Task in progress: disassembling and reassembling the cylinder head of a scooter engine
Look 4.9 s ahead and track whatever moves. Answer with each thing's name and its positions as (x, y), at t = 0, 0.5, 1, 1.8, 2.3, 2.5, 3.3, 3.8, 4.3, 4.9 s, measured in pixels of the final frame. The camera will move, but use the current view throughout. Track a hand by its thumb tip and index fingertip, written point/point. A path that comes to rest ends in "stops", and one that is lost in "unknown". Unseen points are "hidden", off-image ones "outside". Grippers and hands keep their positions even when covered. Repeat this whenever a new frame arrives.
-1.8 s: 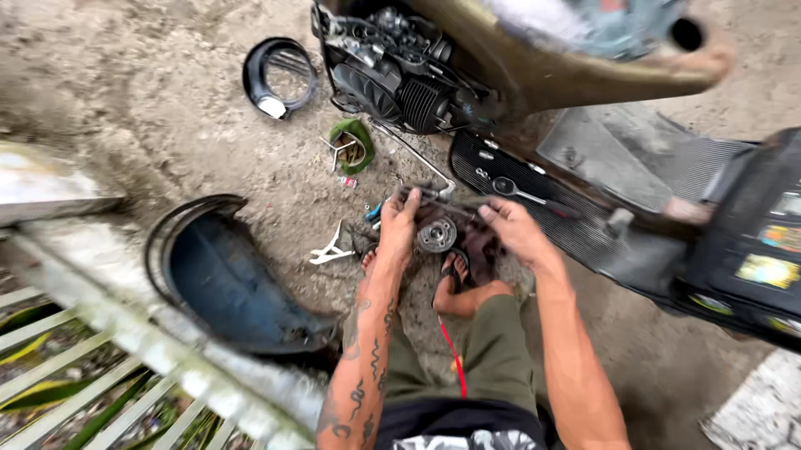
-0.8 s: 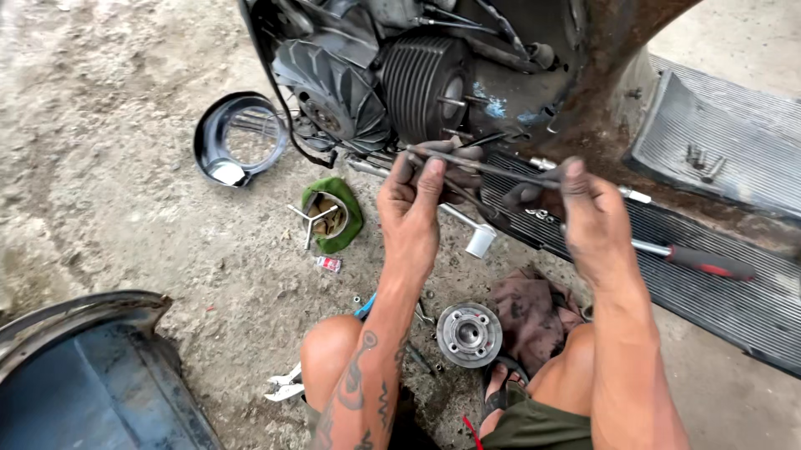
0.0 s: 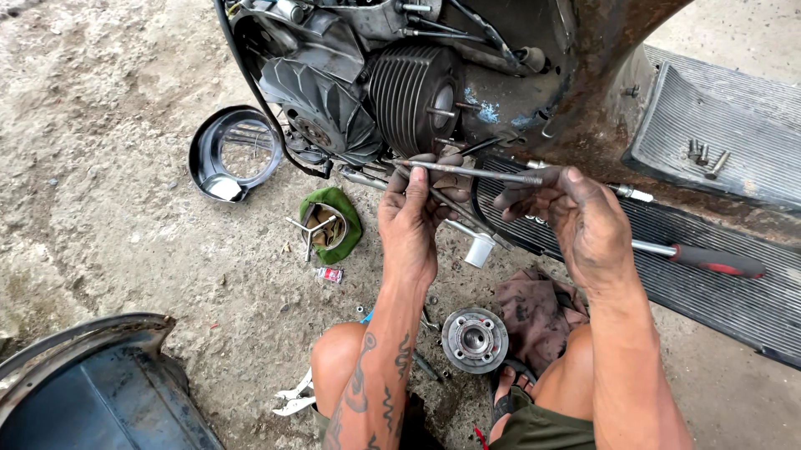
long steel cylinder stud: (469, 171) (462, 156) (513, 104) (492, 74) (467, 65) stops
long dark cylinder stud: (454, 207) (432, 188) (431, 198) (434, 200) (439, 207) (425, 212) (452, 208) (450, 206) (445, 199) hidden
left hand: (420, 170)/(432, 161) (413, 161)/(419, 151) (401, 159)/(416, 154) (414, 159)/(429, 159) (420, 154)/(434, 155) (403, 156)/(419, 156) (433, 143)/(448, 144) (429, 145)/(444, 144) (423, 141)/(438, 141) (428, 137)/(443, 136)
right hand: (571, 173)/(517, 178) (545, 151)/(516, 159) (571, 121)/(556, 113) (527, 79)/(521, 64) (453, 56)/(462, 59) (481, 74)/(483, 68) (501, 52)/(487, 100) (484, 61)/(478, 92) (492, 51)/(482, 88) (485, 63)/(478, 83)

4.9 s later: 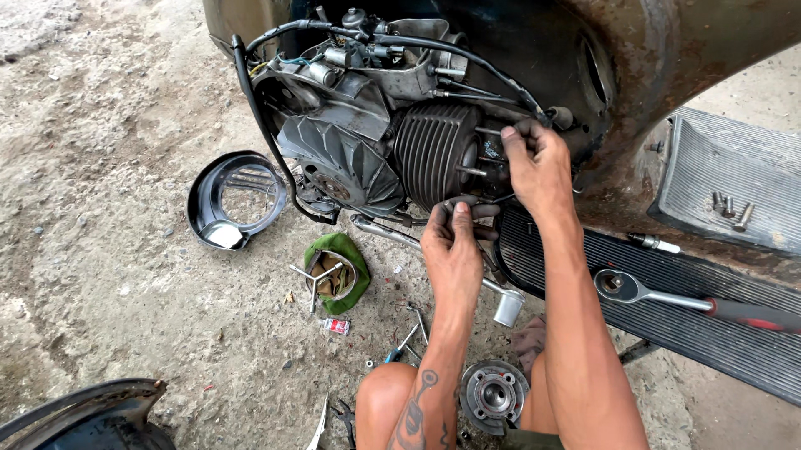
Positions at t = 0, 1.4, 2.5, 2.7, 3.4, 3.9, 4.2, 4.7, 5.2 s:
right hand: (514, 127)/(506, 146) (511, 120)/(503, 166) (527, 120)/(502, 153) (507, 129)/(504, 135) (519, 124)/(504, 148) (511, 119)/(503, 147) (508, 127)/(504, 135) (508, 127)/(504, 131) (521, 125)/(507, 151)

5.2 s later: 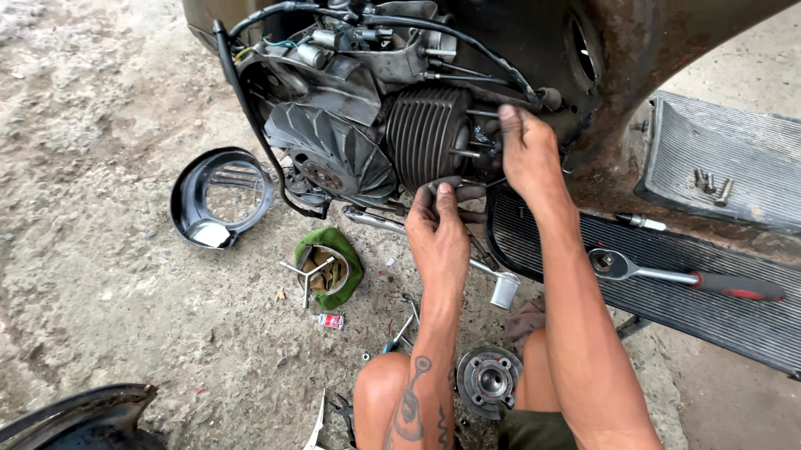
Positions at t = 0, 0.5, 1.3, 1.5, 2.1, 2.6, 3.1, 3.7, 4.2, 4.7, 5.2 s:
long dark cylinder stud: (477, 247) (459, 248) (462, 254) (459, 258) (441, 295) hidden hidden hidden hidden hidden hidden
left hand: (445, 185)/(463, 183) (425, 187)/(443, 182) (438, 188)/(456, 187) (430, 186)/(446, 191) (423, 205)/(435, 208) (421, 202)/(430, 208) (431, 206)/(441, 215) (436, 207)/(447, 214) (445, 213)/(448, 217) stops
right hand: (511, 107)/(498, 134) (514, 99)/(495, 143) (508, 104)/(500, 128) (514, 133)/(501, 125) (511, 122)/(512, 118) (519, 120)/(517, 122) (518, 120)/(516, 115) (523, 124)/(514, 110) (525, 125)/(511, 110) (509, 122)/(508, 111) (503, 107)/(494, 118)

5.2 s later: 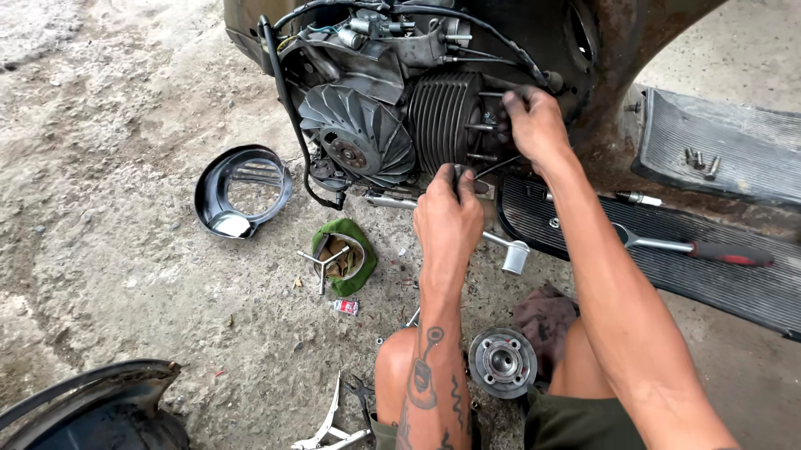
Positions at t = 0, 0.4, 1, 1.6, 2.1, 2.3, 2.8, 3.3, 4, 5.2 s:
long steel cylinder stud: (496, 94) (500, 96) (499, 96) (498, 97) (502, 99) (501, 96) (500, 98) (501, 98) (588, 118) (560, 346)
long dark cylinder stud: hidden (478, 251) hidden hidden hidden hidden hidden hidden hidden (400, 337)
left hand: (462, 176)/(467, 183) (464, 170)/(472, 179) (473, 168)/(479, 176) (474, 165)/(480, 174) (486, 167)/(486, 178) (486, 165)/(481, 174) (487, 166)/(483, 176) (486, 166)/(488, 179) (461, 161)/(467, 162) (546, 398)/(500, 332)
right hand: (510, 93)/(502, 104) (517, 81)/(505, 117) (513, 88)/(499, 113) (510, 94)/(503, 105) (507, 101)/(502, 98) (516, 83)/(522, 125) (514, 84)/(506, 118) (520, 94)/(510, 104) (653, 115)/(636, 126) (594, 337)/(588, 334)

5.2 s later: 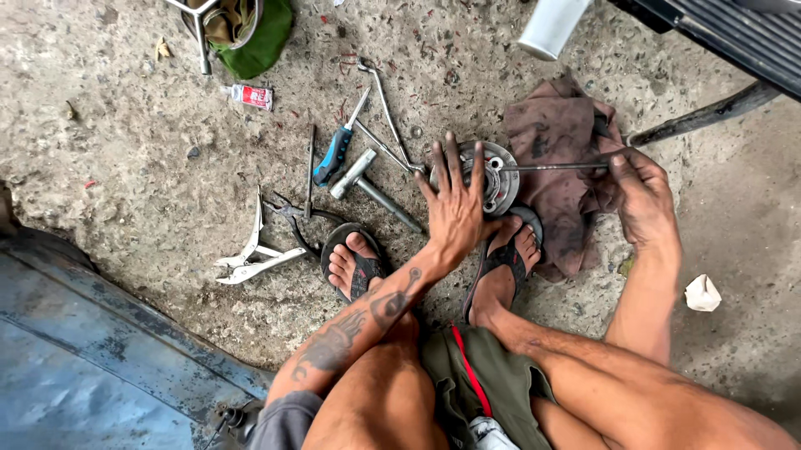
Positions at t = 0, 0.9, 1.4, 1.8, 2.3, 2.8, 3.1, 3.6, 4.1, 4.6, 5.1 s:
long steel cylinder stud: (557, 166) (478, 171) (473, 170) (456, 183) (463, 171) (435, 143) (450, 133) (531, 141) (562, 140) (568, 151) (594, 105)
round finned cylinder head: (478, 180) (378, 172) (379, 175) (384, 176) (391, 180) (349, 181) (377, 184) (480, 171) (474, 176) stops
left hand: (516, 224)/(478, 144) (317, 178)/(355, 149) (317, 178)/(357, 148) (322, 172)/(358, 148) (325, 172)/(374, 150) (303, 188)/(335, 158) (360, 179)/(358, 147) (509, 219)/(486, 132) (523, 184)/(530, 157) (525, 195)/(545, 153) (461, 93)/(497, 59)
right hand: (612, 159)/(603, 153) (519, 188)/(521, 182) (505, 174)/(513, 174) (448, 218)/(464, 165) (484, 186)/(481, 169) (473, 143)/(458, 112) (475, 139)/(480, 129) (600, 155)/(591, 140) (661, 166)/(657, 141) (634, 144)/(633, 123) (694, 157)/(691, 109)

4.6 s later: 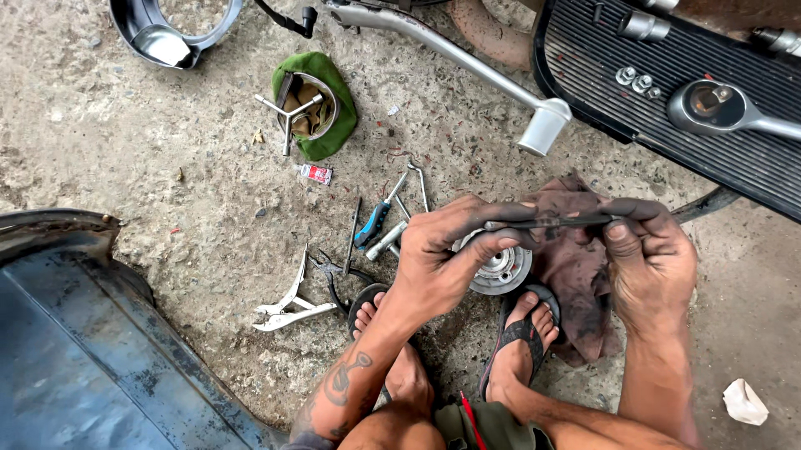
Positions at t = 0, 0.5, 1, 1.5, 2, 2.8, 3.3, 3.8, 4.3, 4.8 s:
long steel cylinder stud: (553, 221) (562, 188) outside outside outside outside outside outside outside outside
left hand: (515, 239)/(529, 215) (472, 173)/(496, 157) outside outside outside outside outside outside outside outside
right hand: (608, 223)/(608, 209) (639, 228)/(639, 198) outside outside outside outside outside outside outside outside

